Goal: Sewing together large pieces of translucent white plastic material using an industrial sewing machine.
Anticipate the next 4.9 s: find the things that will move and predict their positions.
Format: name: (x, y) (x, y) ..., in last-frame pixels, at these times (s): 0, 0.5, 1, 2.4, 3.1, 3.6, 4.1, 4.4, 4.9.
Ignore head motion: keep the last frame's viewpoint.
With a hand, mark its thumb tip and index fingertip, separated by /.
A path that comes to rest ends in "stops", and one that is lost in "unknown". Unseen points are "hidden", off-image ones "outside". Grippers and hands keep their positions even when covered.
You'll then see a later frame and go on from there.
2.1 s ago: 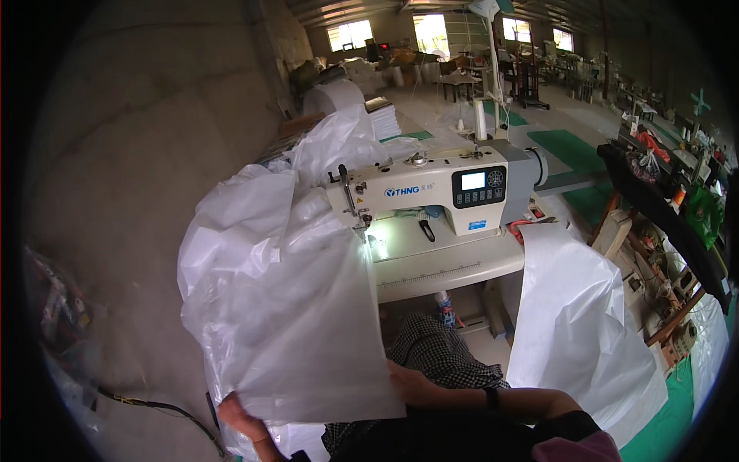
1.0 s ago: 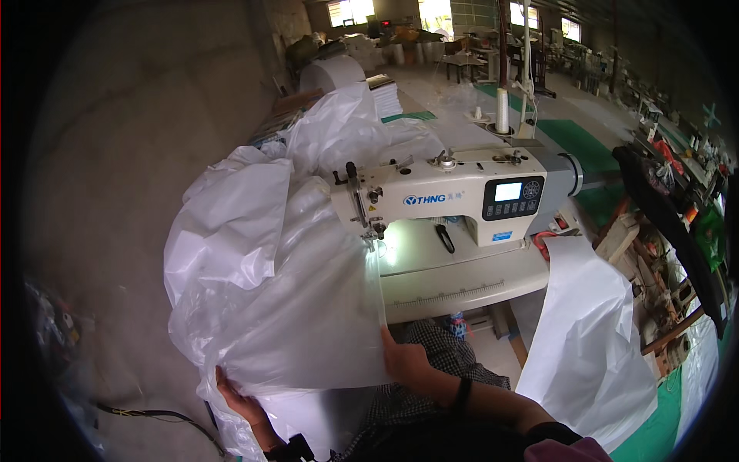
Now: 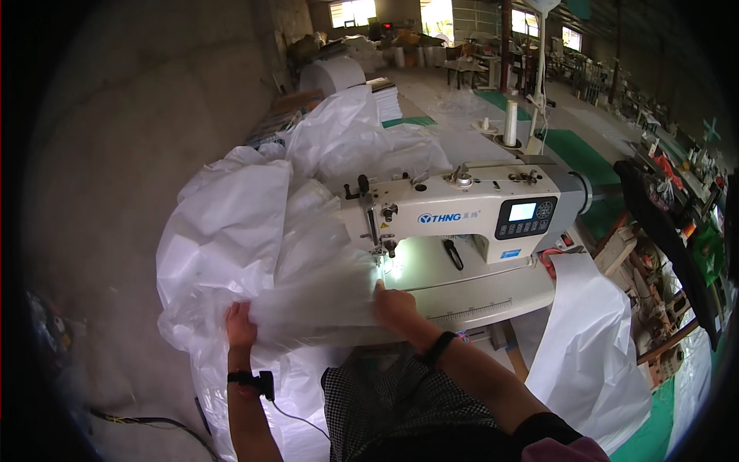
large translucent white plastic bag: (268, 283) (275, 281) (289, 280) (264, 291) (259, 278) (265, 268) stops
left hand: (245, 323)/(246, 306) (286, 321)/(287, 299) (371, 320)/(377, 315) (304, 344)/(306, 327) (295, 304)/(295, 285) (280, 302)/(282, 292) (372, 283)/(368, 281) (375, 277)/(364, 275) (368, 273)/(363, 268)
right hand: (382, 301)/(385, 284) (386, 313)/(384, 314) (384, 316)/(379, 317) (391, 322)/(394, 314) (380, 287)/(383, 281) (395, 292)/(392, 289) (389, 288)/(387, 282) (385, 277)/(384, 273) (383, 282)/(385, 279)

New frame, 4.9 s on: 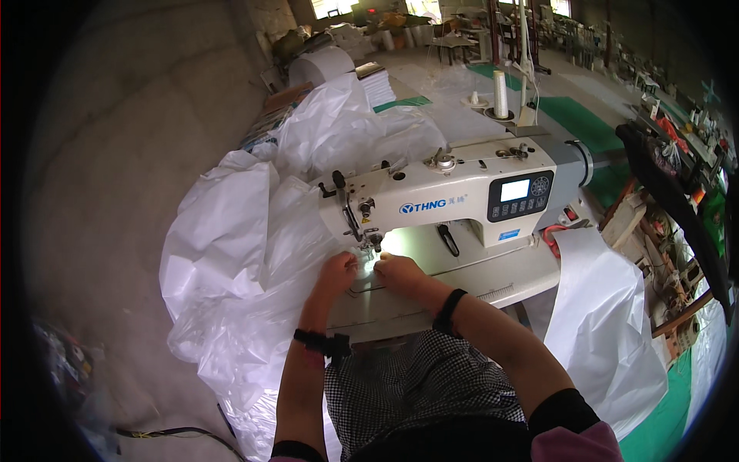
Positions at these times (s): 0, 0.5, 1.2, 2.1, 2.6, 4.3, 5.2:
large translucent white plastic bag: (256, 275) (256, 275) (256, 274) (254, 278) (254, 277) (322, 340) (260, 341)
left hand: (362, 268)/(357, 263) (365, 272)/(363, 268) (368, 269)/(364, 266) (365, 277)/(373, 267) (363, 270)/(369, 262) (242, 393)/(248, 384) (160, 412)/(158, 412)
right hand: (379, 274)/(381, 272) (380, 269)/(380, 271) (379, 264)/(385, 271) (386, 271)/(385, 268) (386, 271)/(385, 267) (542, 333)/(506, 326) (364, 392)/(364, 394)

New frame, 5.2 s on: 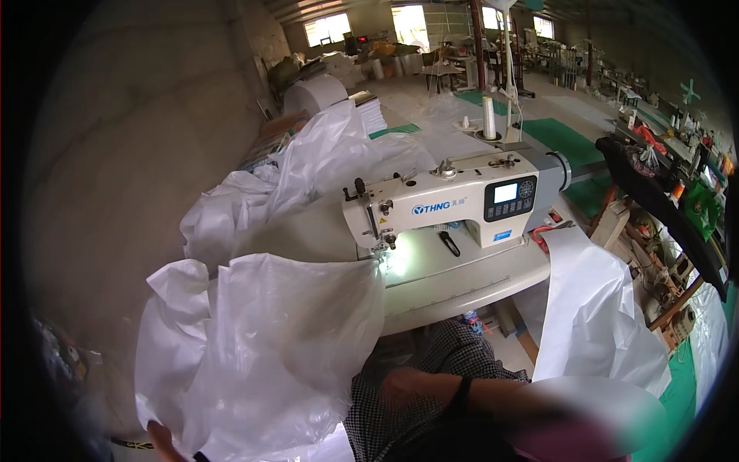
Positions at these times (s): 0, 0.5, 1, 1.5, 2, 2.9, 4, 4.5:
large translucent white plastic bag: (266, 352) (279, 328) (286, 329) (279, 357) (275, 353) (285, 357) (294, 375) (288, 367)
left hand: (160, 421)/(157, 421) (286, 309)/(272, 297) (279, 296)/(270, 284) (311, 329)/(296, 312) (300, 316)/(287, 301) (296, 310)/(280, 298) (401, 400)/(401, 400) (390, 314)/(397, 303)
right hand: (377, 391)/(376, 394) (360, 361)/(360, 355) (389, 433)/(382, 428) (340, 429)/(341, 428) (383, 408)/(370, 406) (411, 388)/(407, 397) (395, 367)/(394, 369) (423, 374)/(418, 355)

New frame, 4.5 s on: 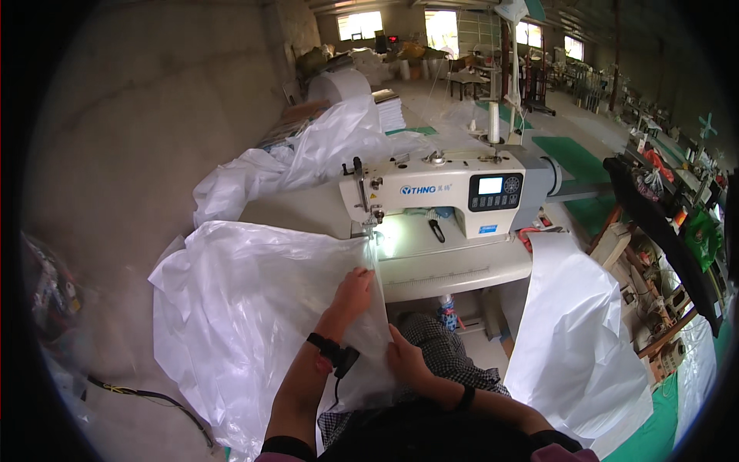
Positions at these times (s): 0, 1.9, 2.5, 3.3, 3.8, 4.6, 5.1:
large translucent white plastic bag: (268, 318) (269, 295) (269, 296) (281, 298) (272, 292) (293, 293) (280, 293)
left hand: (370, 284)/(377, 275) (246, 362)/(242, 357) (264, 281)/(253, 272) (259, 277)/(249, 268) (300, 280)/(287, 266) (289, 265)/(278, 252) (314, 294)/(304, 279)
right hand: (392, 346)/(390, 329) (364, 337)/(371, 338) (305, 358)/(298, 349) (396, 366)/(398, 347) (310, 351)/(319, 366) (439, 362)/(423, 375) (396, 381)/(396, 386)

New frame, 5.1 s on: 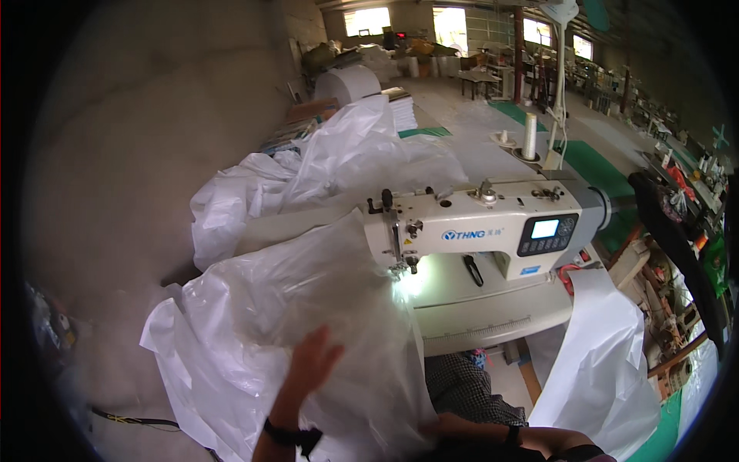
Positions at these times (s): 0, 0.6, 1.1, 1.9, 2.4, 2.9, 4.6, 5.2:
large translucent white plastic bag: (291, 341) (304, 343) (305, 360) (303, 368) (295, 353) (282, 347) (295, 300) (281, 329)
left hand: (332, 343)/(318, 324) (307, 306)/(300, 285) (397, 368)/(373, 372) (427, 410)/(420, 411) (417, 429)/(403, 420) (402, 431)/(393, 418) (236, 306)/(229, 290) (259, 341)/(251, 324)
right hand: (421, 431)/(420, 432) (411, 449)/(398, 449) (416, 379)/(413, 381) (415, 368)/(416, 351) (402, 347)/(407, 322) (397, 306)/(401, 290) (370, 393)/(373, 376) (324, 434)/(314, 422)

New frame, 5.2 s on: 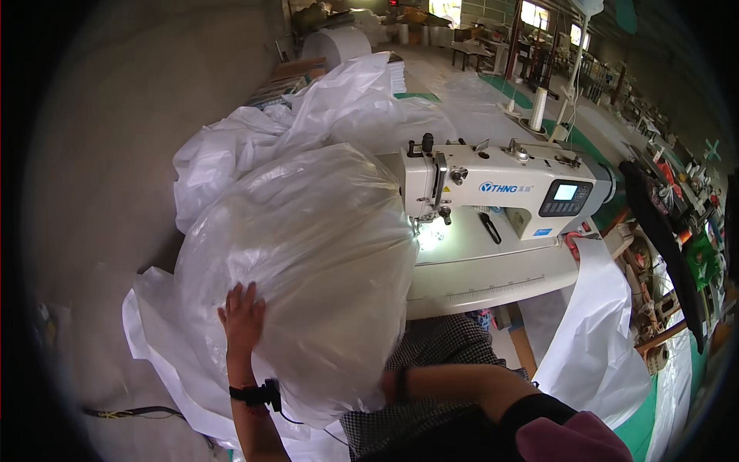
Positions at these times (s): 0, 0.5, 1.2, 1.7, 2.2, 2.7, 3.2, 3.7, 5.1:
large translucent white plastic bag: (289, 289) (290, 312) (306, 300) (321, 313) (334, 333) (320, 332) (303, 323) (303, 313) (269, 306)
left hand: (261, 304)/(251, 286) (246, 300)/(247, 292) (241, 292)/(243, 278) (270, 302)/(266, 281) (441, 366)/(437, 368) (451, 394)/(438, 393) (417, 377)/(408, 368) (424, 318)/(416, 300) (375, 240)/(373, 242)
right hand: (346, 406)/(330, 393) (364, 420)/(348, 410) (410, 374)/(415, 362) (434, 369)/(435, 352) (447, 344)/(444, 331) (430, 350)/(434, 319) (406, 311)/(410, 289) (417, 297)/(420, 285) (411, 249)/(413, 245)

